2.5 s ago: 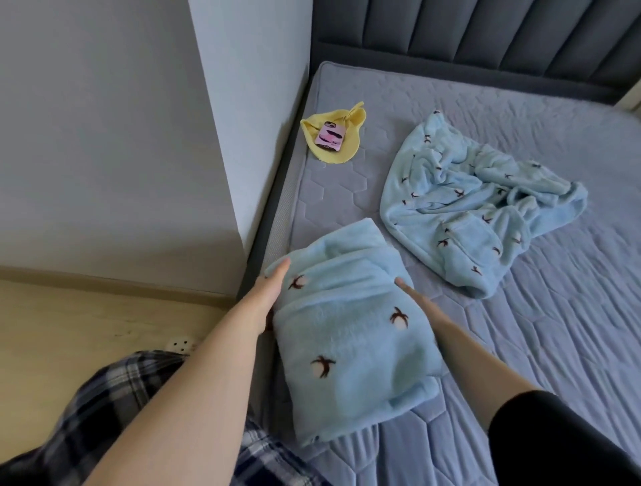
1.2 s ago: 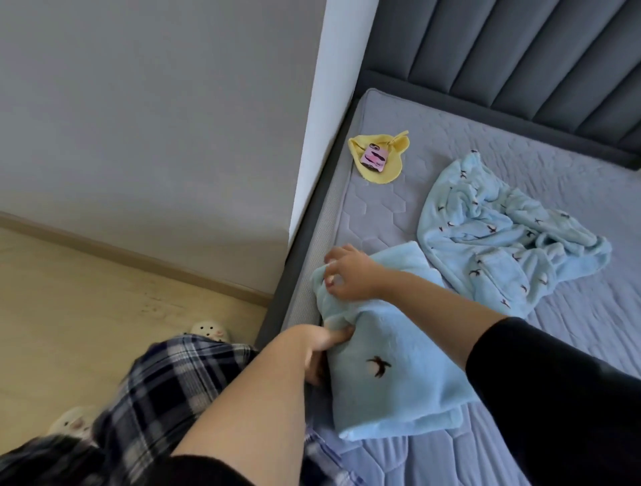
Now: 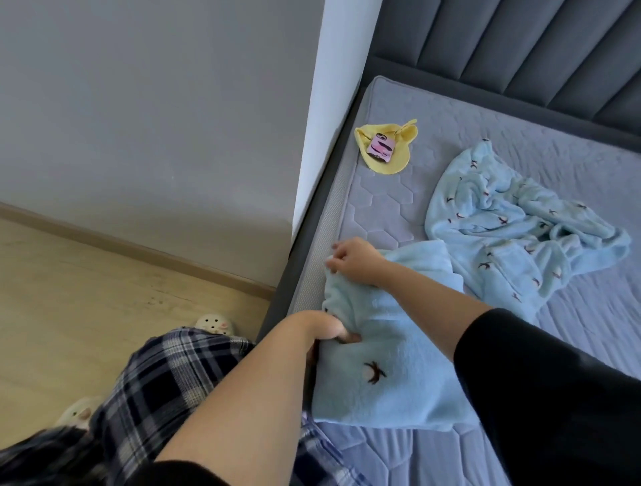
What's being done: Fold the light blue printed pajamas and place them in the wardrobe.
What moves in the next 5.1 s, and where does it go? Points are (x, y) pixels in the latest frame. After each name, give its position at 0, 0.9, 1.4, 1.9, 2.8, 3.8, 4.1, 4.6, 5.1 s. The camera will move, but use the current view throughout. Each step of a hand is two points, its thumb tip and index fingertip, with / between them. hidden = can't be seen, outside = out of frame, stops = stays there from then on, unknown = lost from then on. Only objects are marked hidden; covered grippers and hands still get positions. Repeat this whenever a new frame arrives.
light blue printed pajama top: (391, 346) (391, 338) (388, 359) (379, 371) (447, 184) (381, 300) (385, 301) (382, 308) (384, 285)
left hand: (363, 343)/(347, 336) (345, 267)/(306, 272) (348, 271)/(318, 265) (348, 283)/(332, 282) (331, 248)/(340, 238) (331, 280)/(323, 255) (345, 238)/(313, 196) unknown
right hand: (328, 261)/(341, 275) (383, 267)/(385, 247) (390, 300)/(401, 285) (378, 303)/(387, 313) (478, 143)/(482, 125) (372, 236)/(391, 208) (369, 211)/(352, 211) (340, 270)/(347, 245) (272, 258)/(293, 250)

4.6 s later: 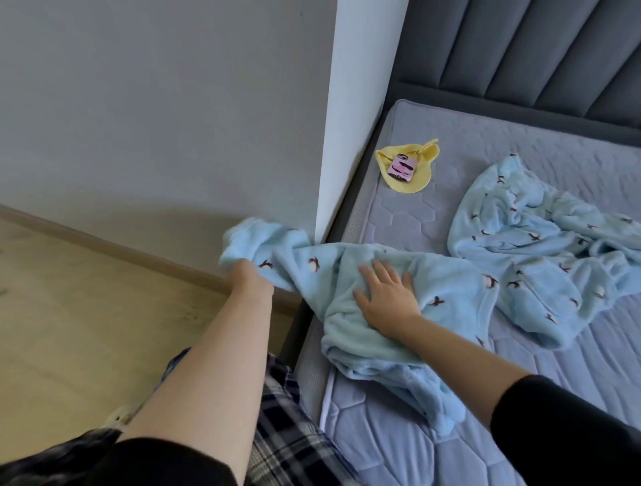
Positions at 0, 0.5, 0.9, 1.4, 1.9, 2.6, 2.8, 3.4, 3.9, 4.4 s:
light blue printed pajama top: (401, 326) (401, 302) (399, 296) (402, 299) (400, 297) (403, 308) (392, 323) (387, 320) stops
right hand: (358, 287)/(365, 263) (292, 275)/(312, 268) (310, 261)/(292, 248) (315, 267)/(313, 264) (330, 312)/(327, 304) (339, 253)/(330, 246) (339, 265)/(351, 249) (350, 274)/(352, 265) (353, 237)/(362, 244) (373, 268)/(370, 261)

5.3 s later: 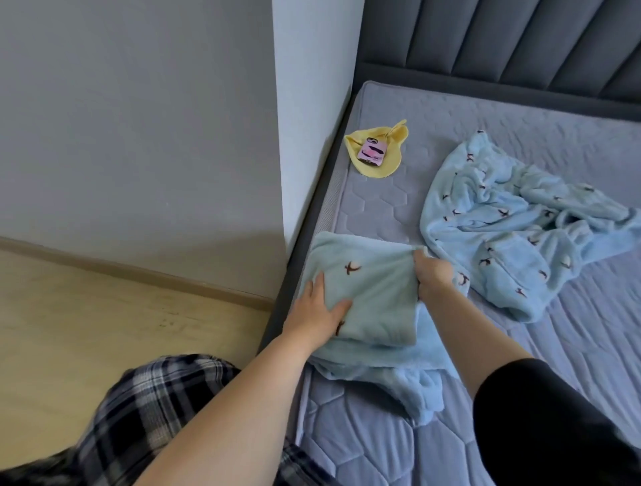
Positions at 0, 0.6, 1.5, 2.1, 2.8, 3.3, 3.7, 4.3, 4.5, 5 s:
left hand: (349, 295)/(323, 272) (303, 286)/(300, 282) (407, 339)/(400, 295) (378, 349)/(384, 342) (397, 323)/(379, 331) (410, 341)/(395, 281) (425, 346)/(398, 284) (420, 340)/(393, 279) (413, 345)/(393, 284) (412, 338)/(387, 277)
right hand: (421, 248)/(415, 259) (405, 246)/(410, 270) (422, 281)/(435, 286) (345, 233)/(364, 241) (409, 270)/(433, 265) (449, 268)/(408, 289) (431, 271)/(411, 284) (410, 297)/(409, 314) (408, 300)/(406, 316) (406, 295)/(402, 305)

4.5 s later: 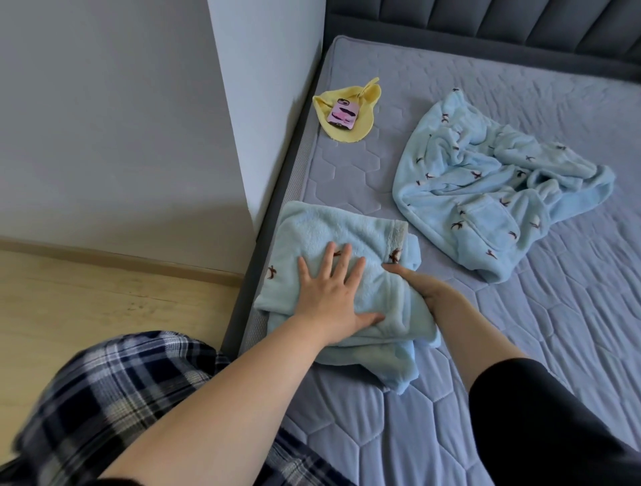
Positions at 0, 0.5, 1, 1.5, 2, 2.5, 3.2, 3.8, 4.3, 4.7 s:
light blue printed pajama top: (346, 286) (342, 285) (294, 239) outside outside hidden hidden hidden hidden hidden
left hand: (383, 313)/(362, 252) (380, 306)/(356, 245) (342, 270)/(310, 200) outside outside unknown
right hand: (377, 267)/(377, 284) (376, 263)/(373, 273) (335, 217)/(324, 232) outside outside unknown

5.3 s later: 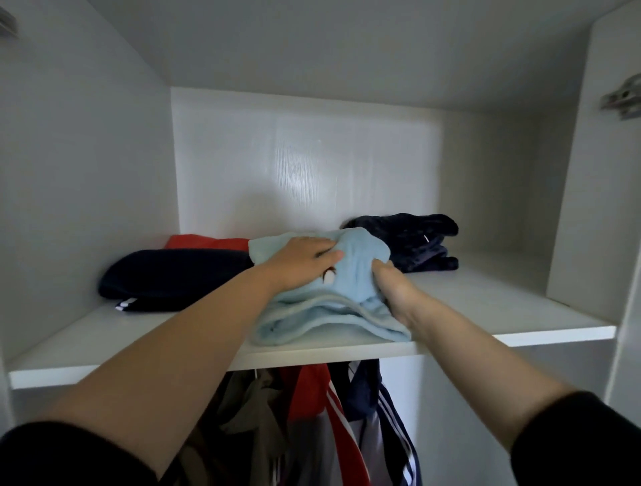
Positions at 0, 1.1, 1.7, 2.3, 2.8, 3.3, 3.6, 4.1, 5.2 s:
light blue printed pajama top: (325, 289) (334, 299) hidden hidden hidden hidden hidden hidden hidden
left hand: (341, 251)/(339, 246) (497, 363)/(479, 298) unknown
right hand: (366, 261)/(365, 262) (576, 366)/(570, 311) unknown

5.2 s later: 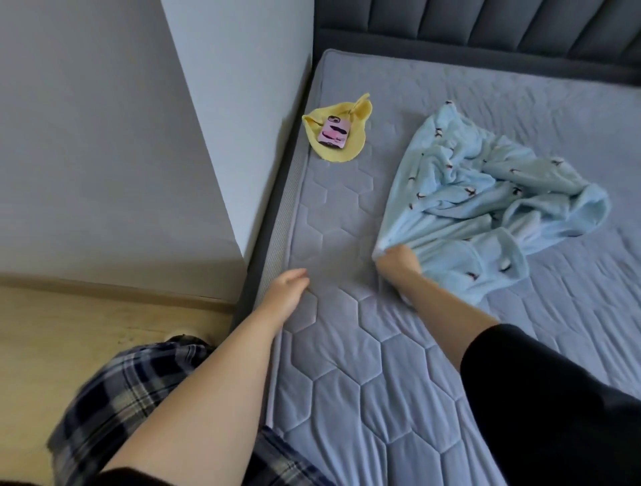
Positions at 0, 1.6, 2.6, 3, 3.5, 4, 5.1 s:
light blue printed pajama pants: (481, 205) (329, 326) (285, 373) (299, 361) (293, 367) (284, 369) (257, 383)
left hand: (306, 278)/(310, 269) (231, 264)/(231, 248) (208, 285)/(213, 283) (259, 259)/(239, 238) (260, 257)/(257, 270) (257, 246)/(254, 229) (245, 262)/(250, 238)
right hand: (389, 261)/(392, 270) (383, 284)/(386, 271) (336, 225)/(317, 219) (353, 220)/(363, 203) (345, 241)/(350, 217) (288, 203)/(294, 235) (321, 280)/(315, 264)

